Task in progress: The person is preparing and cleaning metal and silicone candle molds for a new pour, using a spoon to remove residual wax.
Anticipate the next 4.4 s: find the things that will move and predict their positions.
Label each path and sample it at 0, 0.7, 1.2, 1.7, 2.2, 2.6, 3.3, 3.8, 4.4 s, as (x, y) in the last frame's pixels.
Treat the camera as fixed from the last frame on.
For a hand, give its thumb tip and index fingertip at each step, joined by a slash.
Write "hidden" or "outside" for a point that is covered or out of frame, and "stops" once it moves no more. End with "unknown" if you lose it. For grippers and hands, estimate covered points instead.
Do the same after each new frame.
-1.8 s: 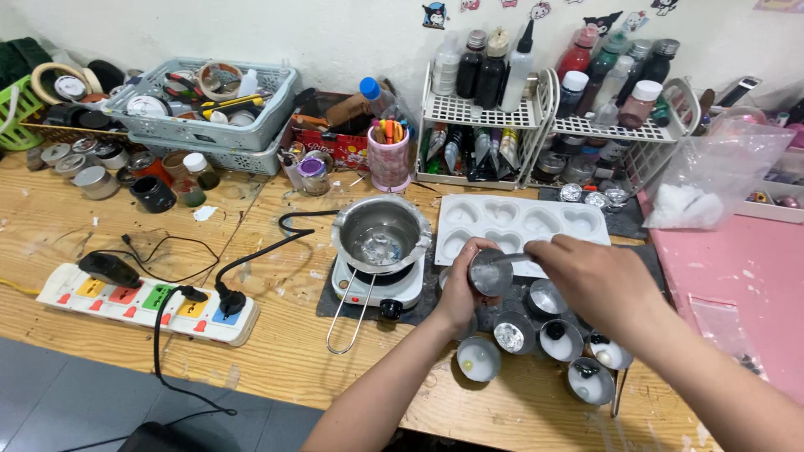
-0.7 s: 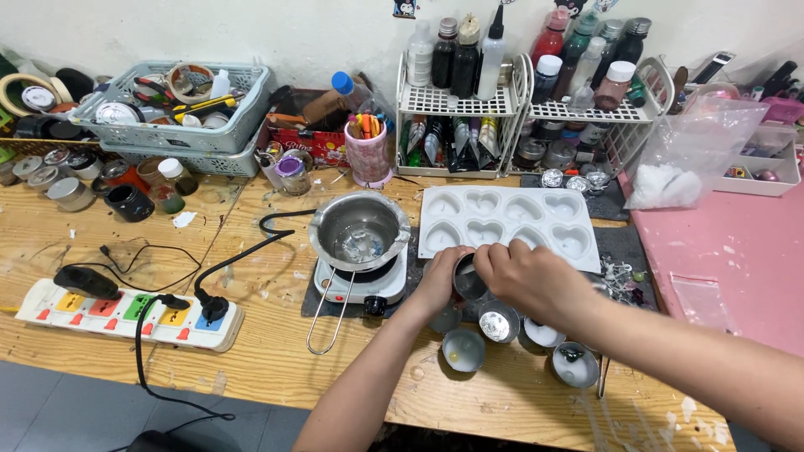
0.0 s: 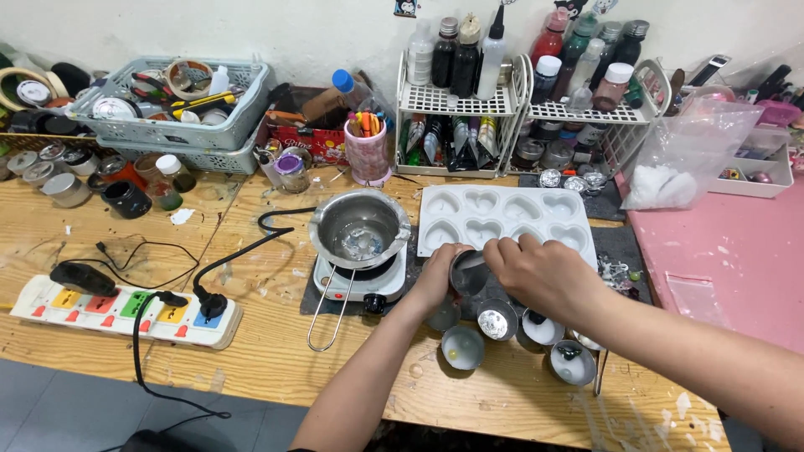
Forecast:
small round metal candle cup: (470, 272) (476, 276) (471, 273) (476, 282) (476, 276) (476, 280) (485, 286) (480, 285) (475, 271)
metal spoon: (475, 262) (474, 258) (477, 254) (475, 263) (479, 256) (488, 271) (489, 267) (484, 278) (484, 287)
left hand: (452, 244)/(474, 254) (461, 249)/(479, 267) (455, 245)/(482, 260) (469, 251)/(482, 275) (465, 247)/(477, 272) (466, 247)/(485, 271) (474, 253)/(489, 277) (470, 250)/(488, 268) (463, 250)/(482, 266)
right hand: (516, 263)/(512, 254) (506, 261)/(503, 258) (509, 260)/(508, 256) (505, 267)/(505, 262) (503, 258)/(501, 257) (498, 270)/(510, 269) (502, 272)/(512, 272) (493, 280)/(520, 300) (497, 295)/(479, 270)

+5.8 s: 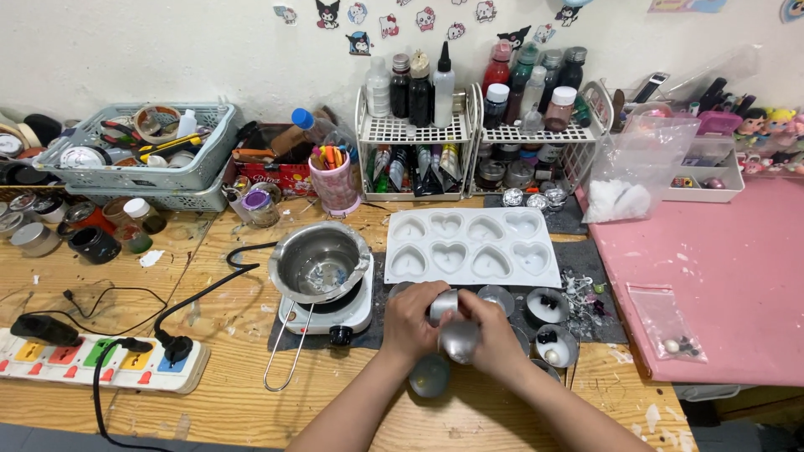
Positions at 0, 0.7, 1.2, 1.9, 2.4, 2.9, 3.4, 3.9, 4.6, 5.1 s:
small round metal candle cup: (443, 305) (441, 303) (440, 306) (451, 313) (452, 314) (452, 311) (447, 301) (462, 291) (454, 300) (451, 301)
metal spoon: (459, 336) (469, 325) (468, 333) (479, 311) (482, 309) (487, 308) (519, 327) (542, 296) (542, 284) (516, 304)
small waxy wick piece: hidden hidden hidden hidden hidden hidden (475, 296) (490, 293) (493, 281) (467, 291)
left hand: (456, 305)/(445, 287) (451, 303)/(443, 284) (451, 304)/(446, 292) (460, 316)/(453, 291) (465, 316)/(455, 289) (459, 313)/(451, 290) (422, 304)/(447, 290) (473, 317)/(459, 261) (458, 314)/(451, 280) (468, 300)/(466, 294)
right hand: (448, 316)/(455, 314) (455, 320)/(456, 305) (450, 332)/(456, 316) (458, 323)/(450, 310) (453, 322)/(448, 308) (456, 319)/(453, 307) (484, 300)/(483, 297) (492, 303)/(490, 285) (497, 288)/(494, 278) (479, 305)/(475, 292)

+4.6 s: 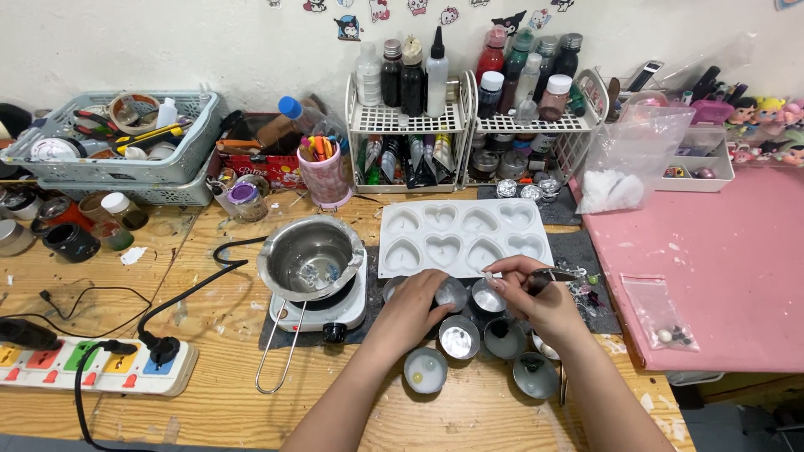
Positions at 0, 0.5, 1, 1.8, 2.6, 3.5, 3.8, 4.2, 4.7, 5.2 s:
metal spoon: (540, 279) (513, 299) (494, 324) (506, 310) (510, 277) (503, 275) (490, 281) (481, 291) (480, 291) (480, 299)
small waxy wick piece: (490, 276) (463, 286) (460, 290) (461, 289) (465, 284) (471, 281) (465, 288) hidden hidden hidden
left hand: (453, 310)/(446, 275) (464, 296)/(463, 289) (461, 289)/(461, 289) (455, 285)/(454, 286) (454, 287)/(455, 281) (456, 286)/(456, 274) (459, 289)/(456, 295) (460, 291)/(454, 295) (459, 291)/(451, 293) (461, 292)/(457, 295)
right hand: (494, 284)/(490, 273) (475, 301)/(471, 287) (467, 304)/(464, 282) (467, 300)/(464, 282) (473, 290)/(467, 285) (487, 293)/(484, 278) (478, 302)/(473, 284) (476, 300)/(464, 287) stops

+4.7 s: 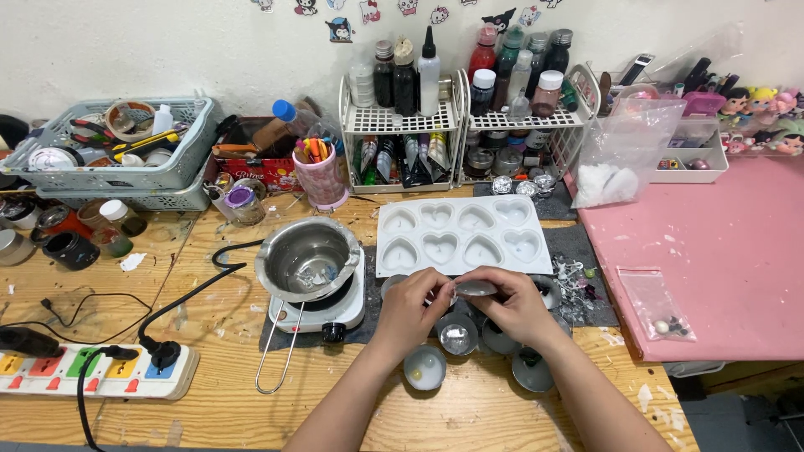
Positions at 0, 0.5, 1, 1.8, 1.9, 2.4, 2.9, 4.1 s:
small round metal candle cup: (443, 295) (443, 295) (443, 295) (439, 292) (442, 293) (450, 280) (440, 277) (433, 297)
metal spoon: (476, 288) (476, 296) (589, 243) (539, 256) (527, 259) (473, 281) (464, 274) (443, 290)
left hand: (454, 288)/(447, 290) (457, 289)/(453, 292) (447, 282)/(438, 279) (450, 298)/(429, 265) (438, 289)/(432, 266) (440, 275)/(434, 260) (410, 260)/(442, 260) (411, 274)/(435, 284)
right hand: (471, 297)/(461, 282) (473, 298)/(463, 286) (570, 262)/(572, 246) (540, 267)/(533, 258) (531, 268)/(523, 259) (476, 288)/(475, 279) (477, 284)/(469, 268) (445, 288)/(461, 293)

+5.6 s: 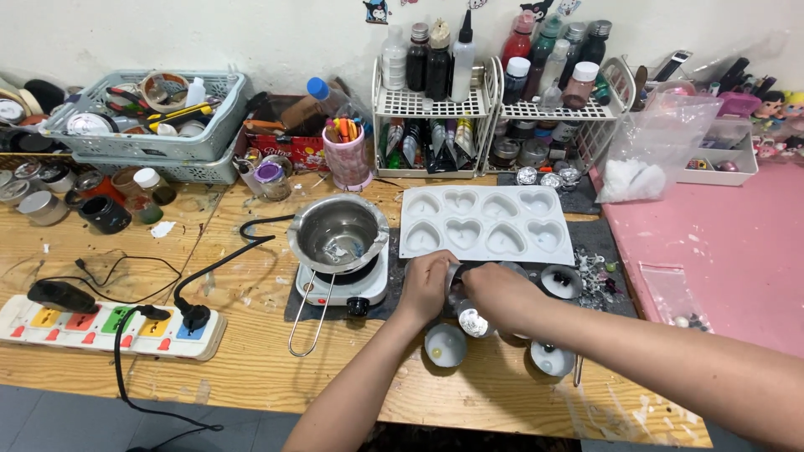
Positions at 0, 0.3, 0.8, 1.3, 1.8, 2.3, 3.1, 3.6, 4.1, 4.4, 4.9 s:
small round metal candle cup: (462, 282) (456, 280) (452, 267) (455, 270) (462, 272) (455, 275) (442, 261) (440, 252) (446, 255) (443, 264) (449, 277)
metal spoon: (460, 275) (459, 274) (373, 207) (353, 208) (369, 207) (360, 208) (384, 201) (454, 249) (451, 245) (454, 251) (454, 270)
left hand: (442, 260)/(456, 269) (438, 254)/(454, 259) (426, 249)/(449, 253) (430, 245)/(456, 258) (440, 244)/(464, 259) (432, 248)/(455, 268) (415, 243)/(446, 246) (413, 242)/(440, 238) (418, 246)/(451, 234) (415, 250)/(446, 242) (426, 254)/(453, 263)
right hand: (475, 294)/(473, 296) (457, 279)/(476, 304) (374, 210)/(403, 227) (349, 223)/(389, 211) (356, 229)/(417, 219) (354, 233)/(399, 219) (387, 211)/(403, 201) (492, 261)/(492, 256) (488, 257)/(485, 244) (487, 268)/(488, 258) (481, 282)/(480, 281)

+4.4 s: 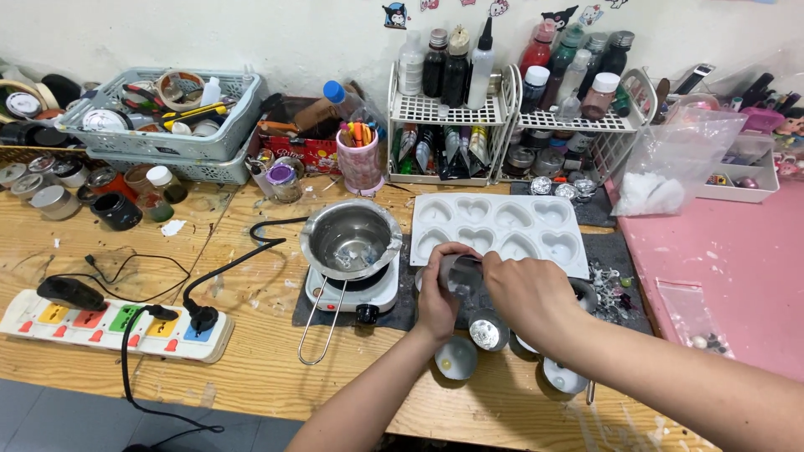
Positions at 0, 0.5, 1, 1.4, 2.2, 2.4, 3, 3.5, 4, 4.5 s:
small round metal candle cup: (460, 275) (464, 288) (471, 302) (472, 308) (478, 309) (480, 307) (471, 290) (466, 284) (464, 285) (456, 281)
metal spoon: (471, 262) (470, 282) (475, 297) (473, 300) (478, 304) (481, 304) (478, 291) (393, 222) (372, 214) (437, 231)
left hand: (431, 259)/(463, 252) (441, 263)/(469, 274) (467, 272)/(483, 292) (476, 279)/(491, 297) (473, 284)/(484, 308) (469, 278)/(484, 301) (452, 264)/(463, 285) (443, 251)/(473, 279) (444, 249)/(472, 274) (433, 256)/(471, 264)
right hand: (505, 281)/(506, 271) (498, 295)/(496, 294) (513, 316)/(507, 310) (505, 320)/(505, 320) (508, 322)/(502, 321) (517, 324)/(499, 319) (477, 303)/(505, 325) (389, 230)/(428, 240) (359, 236)/(414, 224) (450, 238)/(462, 235)

